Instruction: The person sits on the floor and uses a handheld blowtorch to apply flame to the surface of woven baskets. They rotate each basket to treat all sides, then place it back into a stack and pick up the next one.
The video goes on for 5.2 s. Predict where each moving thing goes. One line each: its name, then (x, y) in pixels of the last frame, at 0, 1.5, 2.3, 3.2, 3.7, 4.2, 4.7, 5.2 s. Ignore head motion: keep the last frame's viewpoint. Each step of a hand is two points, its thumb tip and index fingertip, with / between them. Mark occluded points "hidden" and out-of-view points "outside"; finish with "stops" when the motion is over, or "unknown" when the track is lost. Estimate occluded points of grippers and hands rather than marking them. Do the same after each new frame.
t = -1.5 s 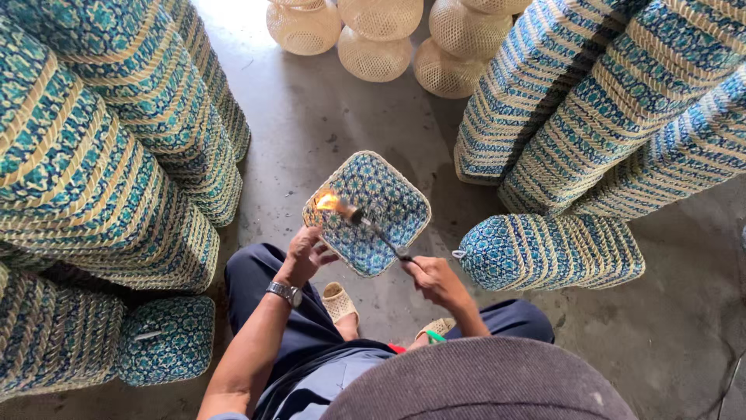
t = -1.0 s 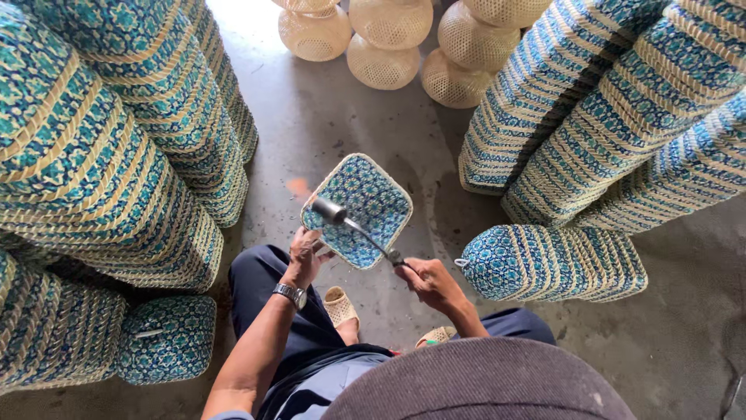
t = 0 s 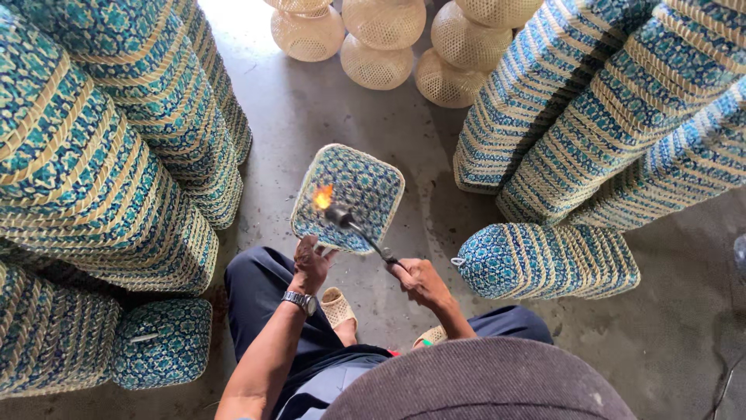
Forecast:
handheld gas blowtorch: (366, 239) (409, 212) (431, 232) (404, 208) (469, 191) (449, 197) (442, 199) (390, 222)
blue patterned woven basket: (349, 199) (317, 184) (329, 176) (353, 202) (372, 212) (374, 233) (372, 225) (367, 224)
left hand: (313, 237)/(315, 231) (297, 235)/(292, 225) (284, 202)/(297, 202) (310, 190)/(312, 195) (320, 204)/(325, 213) (325, 211)/(324, 225) (380, 283)/(383, 276) (360, 274)/(365, 265)
right hand: (392, 265)/(404, 284) (428, 250)/(424, 258) (448, 265)/(450, 289) (426, 247)/(427, 270) (449, 240)/(456, 253) (433, 238)/(440, 250) (424, 243)/(439, 247) (407, 260)/(415, 269)

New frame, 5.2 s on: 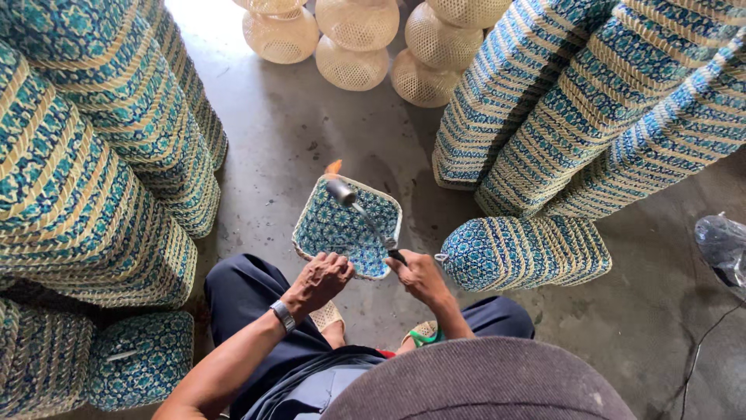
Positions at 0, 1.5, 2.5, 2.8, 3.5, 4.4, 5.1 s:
handheld gas blowtorch: (369, 223) (457, 194) (455, 187) (446, 193) (431, 189) (380, 212) (346, 215)
blue patterned woven basket: (347, 226) (214, 210) (130, 364) (145, 364) (151, 333) stops
left hand: (344, 277)/(348, 268) (166, 274)/(171, 254) (90, 408)/(105, 376) (114, 384)/(93, 418) (183, 341)/(127, 341) (385, 249)/(390, 245) (358, 253)/(364, 247)
right hand: (388, 259)/(398, 268) (461, 257)/(462, 248) (464, 234)/(467, 235) (454, 233)/(457, 234) (441, 240)/(440, 249) (448, 280)/(458, 268) (516, 320)/(555, 307)

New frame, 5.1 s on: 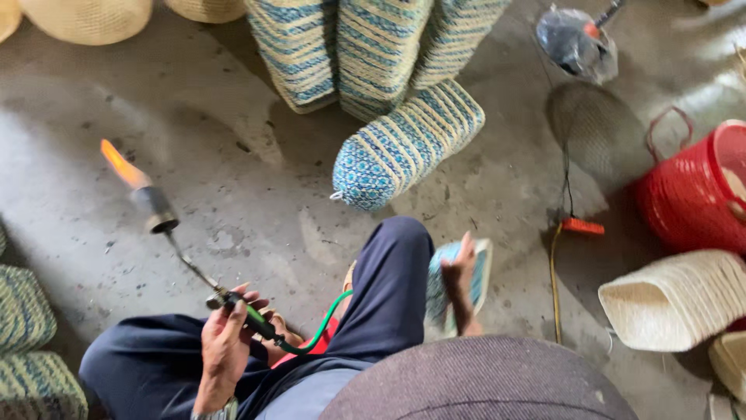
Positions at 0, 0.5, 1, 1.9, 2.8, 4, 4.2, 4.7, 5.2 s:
handheld gas blowtorch: (196, 268) (205, 281) (218, 265) (291, 146) (300, 136) (260, 246) (248, 267) (242, 275) (258, 265)
blue patterned woven basket: (457, 283) (326, 168) (259, 236) (265, 210) (261, 215) (129, 274) (93, 317) (75, 344) (52, 335)
left hand: (240, 304)/(245, 288) (247, 318)/(251, 299) (259, 294)/(264, 287) (305, 246)/(280, 217) (286, 175)/(289, 184) (64, 288)/(84, 299) outside/(15, 350) outside outside
right hand: (443, 249)/(470, 219) (322, 216)/(314, 188) (276, 305)/(267, 294) (306, 199)/(317, 206) (313, 188)/(316, 187) (316, 269)/(328, 273) (309, 289)/(324, 295) (310, 298)/(331, 302) (329, 293)/(346, 299)

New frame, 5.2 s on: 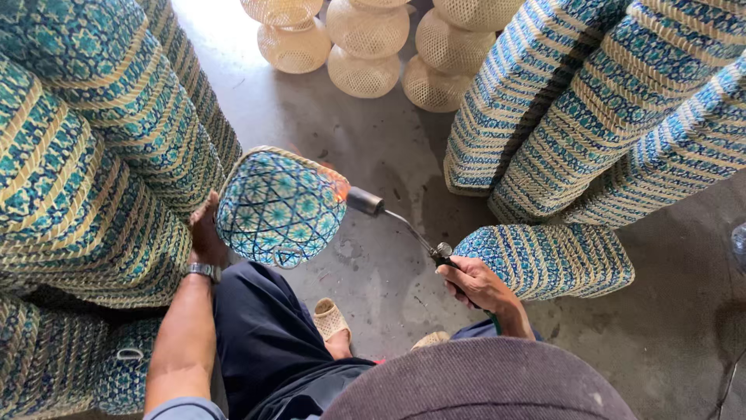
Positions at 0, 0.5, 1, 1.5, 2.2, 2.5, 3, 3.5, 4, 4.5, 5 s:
handheld gas blowtorch: (410, 228) (410, 229) (401, 251) (416, 226) (403, 218) (395, 219) (387, 232) (401, 237) (413, 236) (418, 219) (419, 213)
blue patterned woven basket: (281, 208) (282, 194) (288, 184) (296, 197) (307, 215) (315, 210) (318, 205) (312, 202) (311, 179) (317, 198) (302, 166)
left hand: (211, 193)/(231, 202) (232, 213)/(252, 209) (242, 207)/(261, 199) (229, 179)/(243, 192) (262, 199)/(269, 210) (283, 212)/(293, 211) (294, 216)/(300, 214) (276, 215)/(285, 209) (261, 206)/(273, 195) (273, 199)/(281, 191) (303, 228)/(315, 219)
right hand: (443, 270)/(448, 285) (441, 271)/(447, 286) (435, 282)/(441, 296) (451, 266)/(448, 279) (430, 259)/(435, 272) (421, 259)/(426, 269) (417, 270)/(428, 282) (426, 273)/(429, 284) (442, 276)/(446, 290) (451, 264)/(455, 278) (443, 256)/(451, 270)

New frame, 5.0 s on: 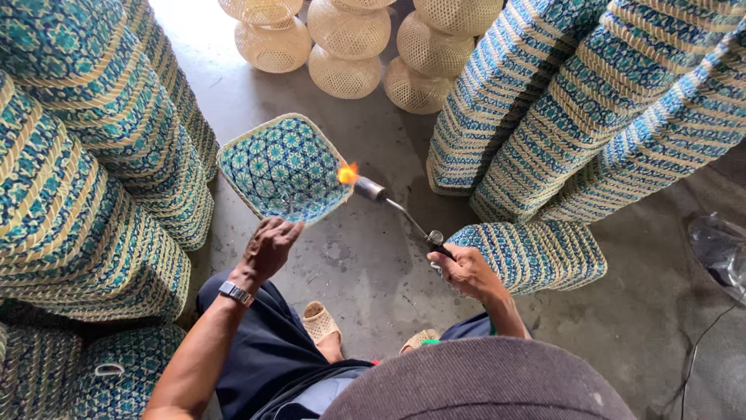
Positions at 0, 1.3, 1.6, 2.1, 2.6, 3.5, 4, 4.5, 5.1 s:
handheld gas blowtorch: (407, 216) (409, 216) (439, 206) (435, 191) (405, 209) (349, 246) (360, 246) (370, 235) (379, 232)
blue patterned woven basket: (286, 171) (329, 207) (345, 212) (373, 265) (351, 249) (289, 200) (268, 196) (262, 200) (285, 212)
left hand: (289, 234)/(301, 224) (320, 276)/(332, 259) (347, 285)/(360, 265) (339, 254)/(308, 228) (308, 264)/(312, 259) (279, 248)/(270, 241) (270, 245)/(264, 238) (274, 249)/(274, 249) (282, 256)/(278, 250)
right hand: (432, 257)/(440, 271) (427, 257)/(433, 259) (419, 249)/(427, 263) (421, 237)/(430, 239) (419, 256)/(415, 248) (375, 281)/(385, 283) (386, 282)/(392, 288) (392, 277)/(400, 287) (397, 267)/(410, 280)

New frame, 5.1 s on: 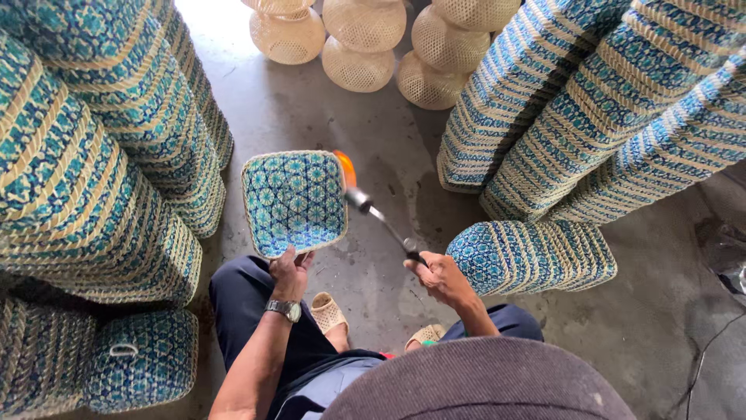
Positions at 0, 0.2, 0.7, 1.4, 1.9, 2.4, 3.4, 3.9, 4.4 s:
handheld gas blowtorch: (390, 228) (395, 212) (404, 213) (406, 207) (372, 248) (434, 197) (391, 229) (420, 214) (425, 223)
blue patterned woven basket: (295, 203) (298, 201) (307, 197) (319, 204) (342, 207) (359, 231) (345, 219) (311, 216) (289, 212)
left hand: (290, 247)/(286, 240) (292, 246)/(288, 237) (287, 236)/(286, 229) (284, 222)/(287, 220) (302, 219)/(309, 224) (306, 222)/(312, 238) (342, 275)/(343, 271) (304, 241)/(311, 228) (225, 206)/(246, 201)
right hand: (407, 263)/(419, 277) (412, 255)/(422, 266) (424, 251)/(431, 267) (425, 246)/(432, 263) (397, 272)/(403, 284) (421, 249)/(442, 249) (404, 267)/(410, 266) (443, 260)/(447, 272) (463, 262)/(461, 277)

